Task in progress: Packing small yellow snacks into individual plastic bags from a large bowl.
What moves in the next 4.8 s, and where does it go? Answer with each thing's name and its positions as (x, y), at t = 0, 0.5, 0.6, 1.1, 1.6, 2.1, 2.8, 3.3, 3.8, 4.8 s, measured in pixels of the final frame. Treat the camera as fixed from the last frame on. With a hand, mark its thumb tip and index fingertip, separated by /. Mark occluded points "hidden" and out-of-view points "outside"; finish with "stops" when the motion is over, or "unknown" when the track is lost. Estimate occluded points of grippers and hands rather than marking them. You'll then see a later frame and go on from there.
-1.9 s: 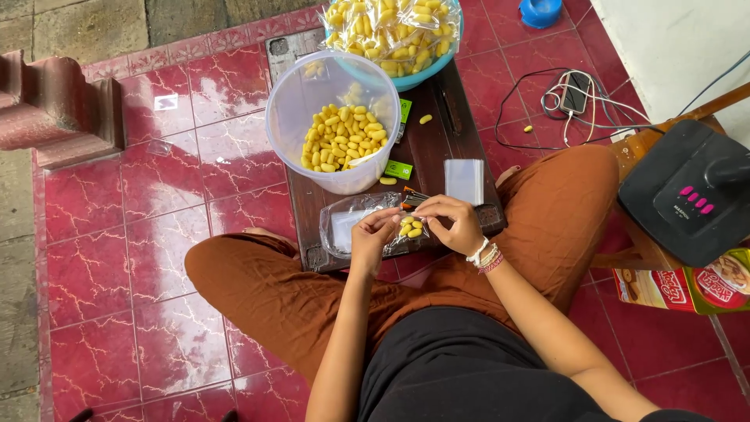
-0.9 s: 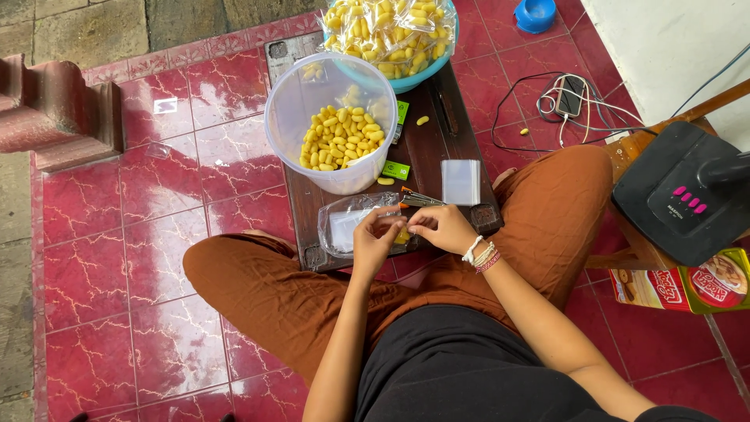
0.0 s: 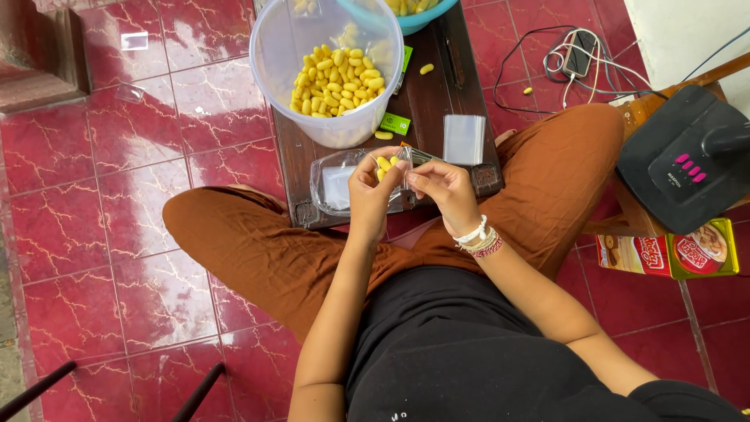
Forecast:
small clear bag of yellow snacks: (388, 168) (385, 179) (387, 180) (393, 188) (399, 186) (406, 192) (407, 195) (402, 186) (408, 185) (389, 181)
left hand: (410, 164)/(402, 147) (411, 175)/(398, 158) (414, 176)/(400, 160) (400, 176)/(395, 164) (394, 168)/(390, 162) (397, 177)/(397, 167) (393, 177)/(395, 168) (383, 172)/(389, 166) (389, 170)/(398, 167) (391, 167)/(382, 149)
right hand: (410, 176)/(408, 176) (404, 193)/(404, 186) (407, 192)/(408, 181) (411, 177)/(408, 171) (402, 169)/(396, 157) (406, 177)/(406, 166) (412, 175)/(408, 165) (418, 167)/(406, 163) (409, 166)/(408, 157) (405, 175)/(401, 169)

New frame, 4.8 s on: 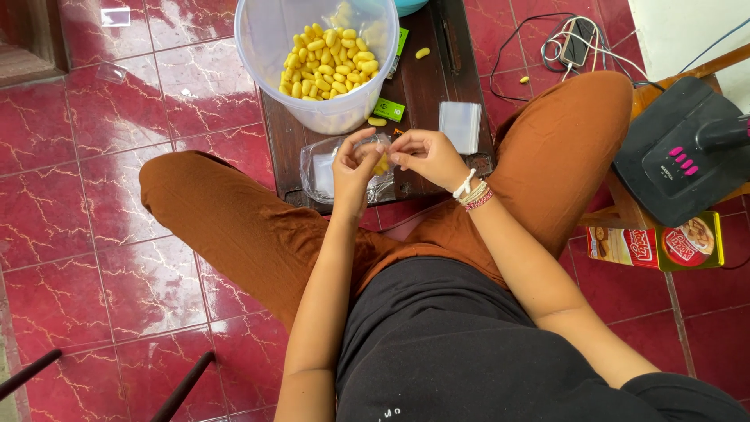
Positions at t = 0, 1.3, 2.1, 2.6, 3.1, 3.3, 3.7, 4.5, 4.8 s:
small clear bag of yellow snacks: (380, 163) (350, 150) (364, 150) (369, 150) (370, 151) (374, 149) (382, 135) stops
orange and metal stapler: (398, 134) (404, 138) (392, 145) (393, 147) (396, 148) (399, 144) (406, 139) (397, 149) (393, 154)
left hand: (382, 148)/(373, 130) (367, 147)/(360, 140) (385, 152)/(373, 135) (389, 155)/(378, 136) (391, 155)/(379, 135) (396, 157)/(380, 132) (388, 152)/(375, 135) stops
right hand: (395, 157)/(392, 151) (406, 160)/(405, 130) (389, 153)/(386, 127) (383, 159)/(382, 138) (384, 157)/(388, 139) (389, 152)/(392, 139) (397, 133)/(398, 128) (386, 151)/(386, 137) (383, 159)/(385, 143)

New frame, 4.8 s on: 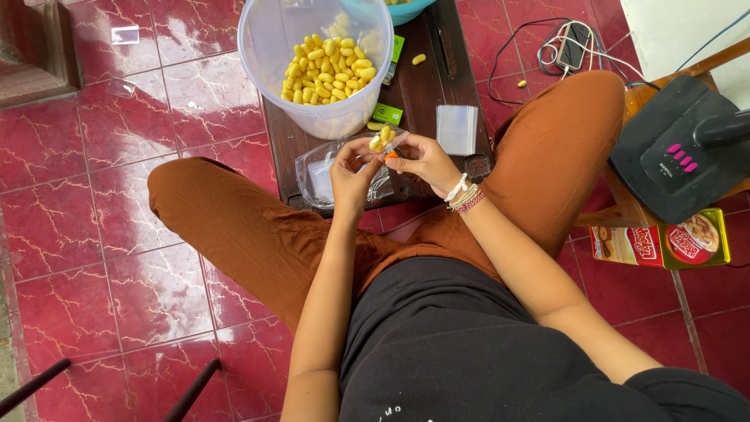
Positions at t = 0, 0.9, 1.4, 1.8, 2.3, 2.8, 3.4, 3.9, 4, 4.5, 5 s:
small clear bag of yellow snacks: (383, 140) (378, 136) (385, 130) (406, 121) hidden hidden hidden hidden hidden hidden hidden
orange and metal stapler: (394, 156) (394, 148) (409, 144) (406, 146) (402, 147) (406, 152) stops
left hand: (385, 156)/(371, 138) (383, 154)/(370, 140) (384, 152)/(370, 134) (403, 146)/(387, 119) outside outside (463, 48)/(484, 29) (360, 176)/(342, 154) (358, 176)/(342, 157) (350, 164)/(346, 155) (346, 166)/(347, 158)
right hand: (384, 161)/(387, 146) (385, 149)/(386, 138) (407, 158)/(410, 125) (408, 158)/(406, 134) (404, 158)/(396, 133) (409, 164)/(403, 138) (427, 143)/(422, 141) (407, 167)/(395, 165) (396, 177)/(382, 176) (433, 144)/(417, 137) (458, 135)/(464, 131)

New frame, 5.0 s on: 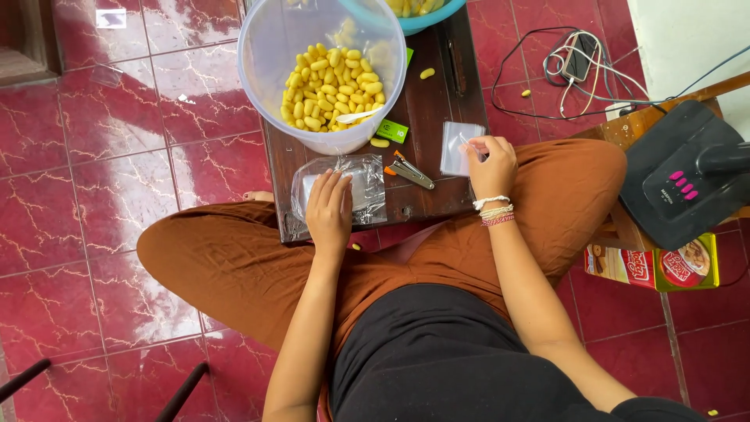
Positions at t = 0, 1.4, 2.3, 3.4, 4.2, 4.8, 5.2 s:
small clear bag of yellow snacks: (463, 147) (346, 159) (329, 148) (325, 147) (311, 111) (325, 93) (328, 66)
white plastic spoon: (356, 116) (356, 116) (337, 78) (312, 106) (326, 52) (341, 46) (345, 26)
left hand: (348, 182)/(350, 176) (357, 165)/(340, 144) (348, 164)/(327, 125) (344, 165)/(318, 122) (323, 126)/(295, 94) (339, 107)/(314, 77) (316, 72)/(317, 57)
right hand: (463, 149)/(471, 146) (401, 87)/(390, 79) (359, 66)/(359, 68) (342, 85)/(336, 91) (383, 31)/(359, 23) (395, 18)/(375, 13) outside/(381, 1)

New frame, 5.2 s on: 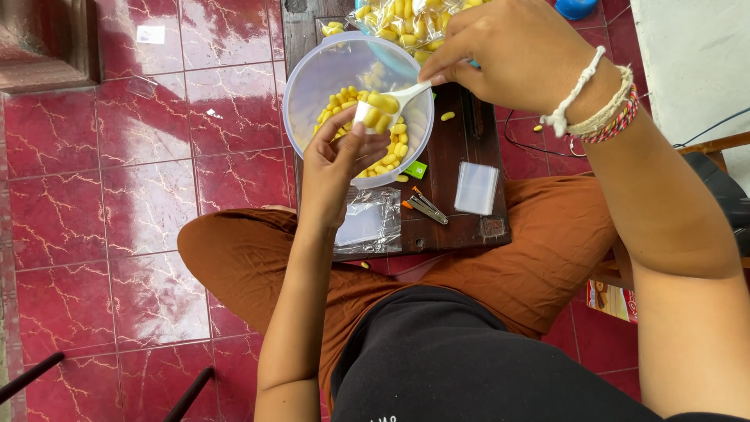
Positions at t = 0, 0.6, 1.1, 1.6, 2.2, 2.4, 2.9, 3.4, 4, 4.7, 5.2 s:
small clear bag of yellow snacks: (370, 121) (365, 118) (348, 111) (343, 107) (343, 108) (342, 105) (349, 108) (351, 104) (352, 101) (355, 105) (348, 108)
white plastic spoon: (398, 97) (390, 49) (383, 118) (369, 151) (386, 128) (406, 99) (396, 40) (378, 50) (380, 43) (382, 41) (389, 38)
left hand: (360, 129)/(359, 109) (343, 113)/(356, 95) (325, 111)/(336, 91) (317, 112)/(327, 89) (312, 112)/(322, 89) (313, 110)/(329, 89) (317, 106)/(338, 87) (322, 108)/(337, 88) (328, 110)/(335, 91) (331, 110)/(341, 92) (322, 105)/(339, 85)
right hand: (443, 71)/(433, 70) (451, 19)/(439, 11) (397, 96)/(403, 102) (382, 134)/(382, 135) (420, 102)/(419, 110) (450, 78)/(439, 80) (455, 28)/(442, 16) (428, 40)/(422, 30) (434, 34)/(422, 21) (437, 30)/(430, 17) (446, 30)/(441, 18)

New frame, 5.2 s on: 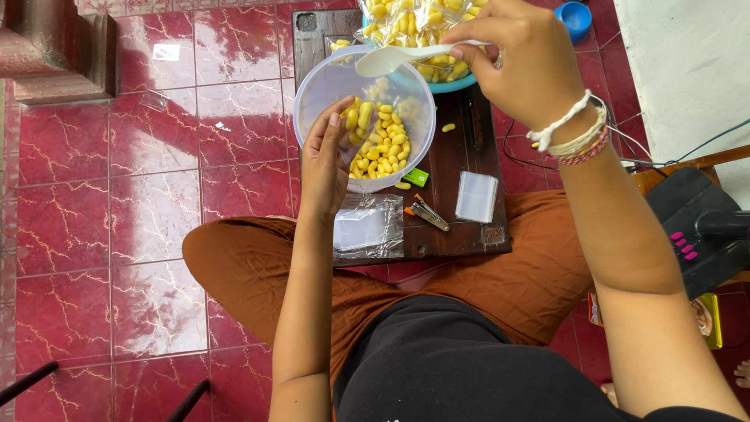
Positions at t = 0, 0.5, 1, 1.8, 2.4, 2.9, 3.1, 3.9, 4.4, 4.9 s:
small clear bag of yellow snacks: (360, 121) (385, 138) (434, 256) (434, 252) (424, 257) (425, 259) (426, 257) (416, 256) (417, 250) (425, 249)
white plastic spoon: (401, 56) (389, 103) (379, 144) stops
left hand: (335, 118)/(351, 100) (355, 134)/(373, 112) (451, 266)/(440, 233) (439, 251)/(433, 235) (441, 258)/(431, 235) (446, 262)/(435, 236) (440, 262)/(438, 244) (431, 259)/(425, 248) (432, 252)/(427, 240) (423, 242)/(428, 239)
right hand: (455, 49)/(450, 38) (390, 150)/(387, 108) (445, 252)/(448, 244) (432, 257)/(438, 223) (437, 250)/(440, 246) (438, 255)/(441, 249) (441, 255)/(446, 251) (432, 254)/(433, 247) (434, 248)/(432, 245) (432, 247)/(434, 246)

